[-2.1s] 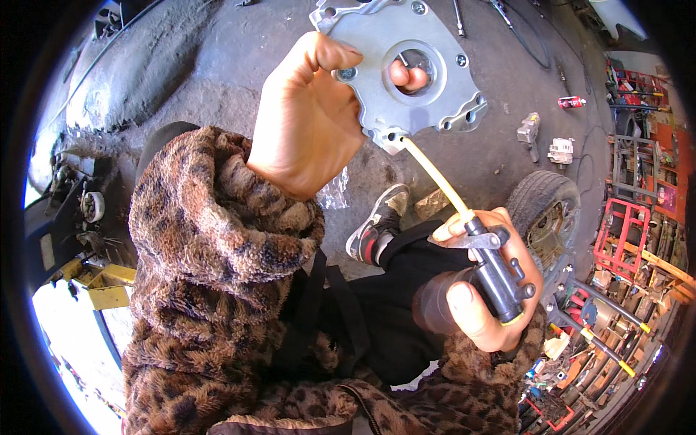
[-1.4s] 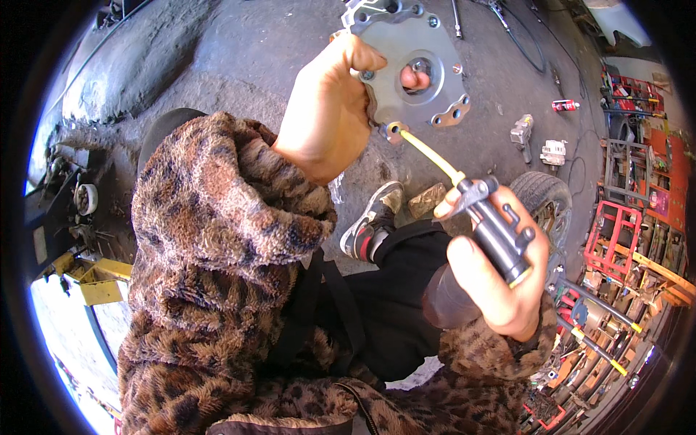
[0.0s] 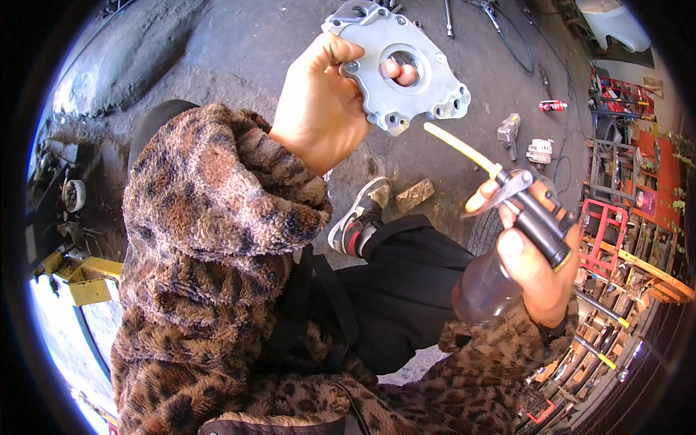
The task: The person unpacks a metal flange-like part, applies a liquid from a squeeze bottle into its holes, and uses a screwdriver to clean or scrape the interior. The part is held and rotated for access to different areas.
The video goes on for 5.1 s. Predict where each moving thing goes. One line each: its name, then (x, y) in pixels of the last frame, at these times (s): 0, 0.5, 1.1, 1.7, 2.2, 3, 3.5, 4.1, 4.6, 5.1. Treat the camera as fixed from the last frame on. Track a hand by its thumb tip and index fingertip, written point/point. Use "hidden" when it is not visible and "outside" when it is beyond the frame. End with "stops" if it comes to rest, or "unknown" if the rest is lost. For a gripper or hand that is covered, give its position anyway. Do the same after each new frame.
silver metal flange-like pump housing: (397, 65) (408, 66) (408, 72) (410, 83) (407, 81) (413, 84) (415, 81) (412, 84) stops
pump oil can with yellow spout: (517, 234) (495, 239) (526, 235) (520, 234) (511, 233) (504, 232) (501, 233) (501, 234) (501, 237) (495, 234)
left hand: (353, 44)/(383, 43) (352, 43)/(393, 41) (353, 46)/(392, 50) (357, 55)/(394, 56) (359, 55)/(394, 54) (367, 60)/(397, 57) (366, 56)/(404, 57) (363, 57)/(401, 60) (364, 57)/(400, 58) (367, 61)/(398, 60)
right hand: (505, 239)/(499, 185) (478, 253)/(485, 194) (518, 236)/(520, 190) (508, 224)/(509, 199) (490, 231)/(501, 195) (484, 227)/(498, 200) (488, 226)/(502, 196) (488, 229)/(501, 193) (488, 230)/(499, 201) (476, 229)/(491, 199)

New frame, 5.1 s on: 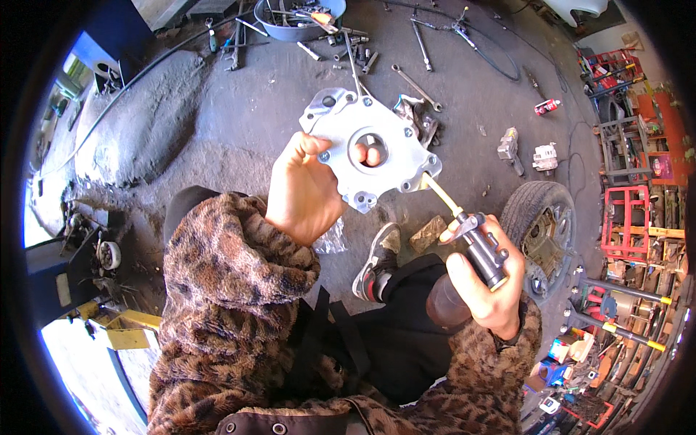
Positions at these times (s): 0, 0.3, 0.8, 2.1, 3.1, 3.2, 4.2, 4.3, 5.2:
pump oil can with yellow spout: (470, 260) (469, 261) (467, 260) (468, 265) (470, 264) (470, 263) (496, 267) (497, 265) (495, 261)
left hand: (325, 139)/(355, 127) (326, 143)/(356, 125) (325, 144)/(356, 129) (328, 144)/(361, 131) (318, 139)/(352, 127) (319, 139)/(354, 126) (309, 134)/(340, 128) (309, 136)/(342, 130) (313, 130)/(348, 128)
right hand: (450, 259)/(461, 229) (448, 259)/(459, 237) (449, 257)/(457, 236) (447, 260)/(461, 235) (447, 256)/(460, 234) (448, 257)/(459, 236) (477, 264)/(493, 221) (477, 263)/(492, 221) (481, 262)/(495, 216)

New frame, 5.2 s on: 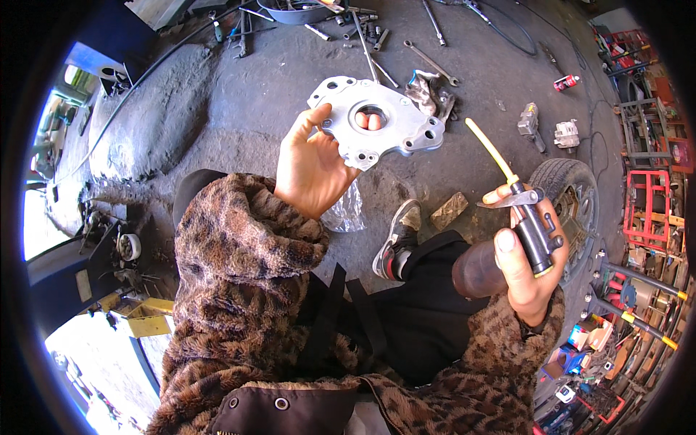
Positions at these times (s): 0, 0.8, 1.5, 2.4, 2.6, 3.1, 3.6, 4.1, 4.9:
silver metal flange-like pump housing: (372, 119) (380, 116) (372, 138) (295, 95) (269, 82) (228, 92) (207, 103) (199, 116) (211, 102)
pump oil can with yellow spout: (513, 237) (517, 235) (438, 118) (394, 186) (399, 181) (396, 177) (363, 74) stops
left hand: (320, 106)/(357, 102) (317, 94)/(365, 96) (329, 101)/(365, 109) (245, 65)/(291, 76) (216, 58)/(259, 65) (184, 74)/(224, 76) (176, 92)/(185, 83) (156, 98)/(196, 93) (165, 92)/(206, 83)
right hand: (498, 237)/(513, 188) (511, 232)/(519, 186) (419, 125)/(433, 126) (382, 187)/(401, 174) (390, 183)/(410, 176) (391, 173)/(405, 177) (361, 74)/(375, 70) (346, 22)/(356, 19) (331, 15)/(327, 8)

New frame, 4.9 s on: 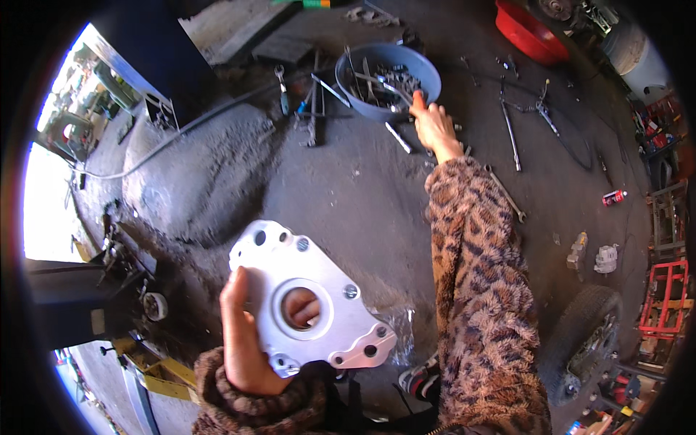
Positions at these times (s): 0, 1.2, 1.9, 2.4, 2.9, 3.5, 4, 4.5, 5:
silver metal flange-like pump housing: (300, 304) (390, 351) (427, 366) (465, 393) (464, 397) (460, 395) (453, 389) (454, 379) (459, 390)
orange-handled screwdriver: (412, 97) (661, 333) outside outside outside outside outside outside hidden
left hand: (230, 270)/(287, 260) (310, 319)/(383, 300) (373, 342)/(427, 330) (434, 361)/(482, 353) (444, 362)/(487, 360) (427, 359)/(479, 353) (423, 358)/(464, 349) (425, 360)/(436, 323) (433, 361)/(473, 347)

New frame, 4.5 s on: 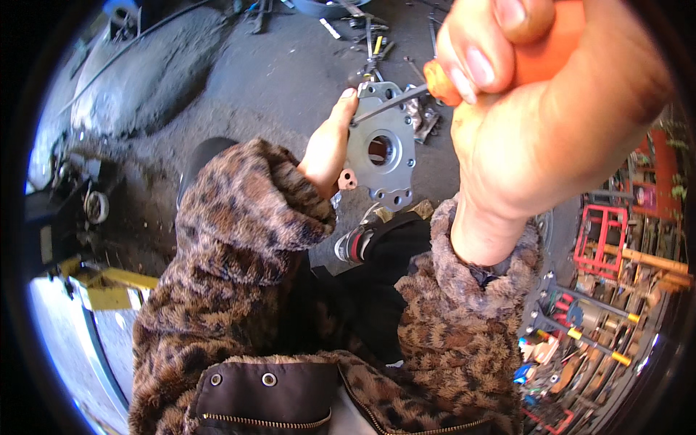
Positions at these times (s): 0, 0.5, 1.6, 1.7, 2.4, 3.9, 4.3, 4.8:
silver metal flange-like pump housing: (382, 148) (388, 151) (378, 158) (377, 159) (376, 155) (376, 142) (377, 147) (356, 121)
orange-handled screwdriver: (433, 84) (538, 118) (523, 127) (522, 127) (559, 157) (533, 177) (521, 156) (511, 133)
left hand: (350, 97)/(359, 100) (358, 92)/(392, 108) (354, 95)/(387, 111) (355, 97)/(387, 112) (353, 97)/(381, 114) (343, 80)/(372, 100) (350, 92)/(376, 111) (316, 86)/(344, 93)

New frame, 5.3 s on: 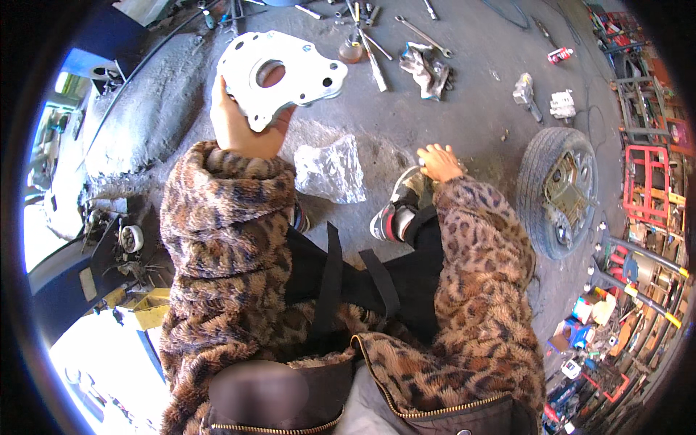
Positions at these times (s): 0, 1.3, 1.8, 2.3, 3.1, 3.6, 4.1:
silver metal flange-like pump housing: (272, 74) (401, 42) (417, 47) (413, 49) (418, 49) (423, 51) (429, 48)
left hand: (274, 85)/(260, 62) (333, 83)/(374, 86) (326, 65)/(339, 64) (343, 73)/(348, 66) (346, 74)/(352, 62) (354, 77)/(358, 65) (362, 73)/(370, 57)
right hand: (421, 168)/(421, 155) (453, 66)/(430, 68) (461, 68)/(442, 63) (457, 66)/(440, 65) (463, 72)/(447, 64) (471, 69)/(456, 66) (481, 65)/(461, 59)

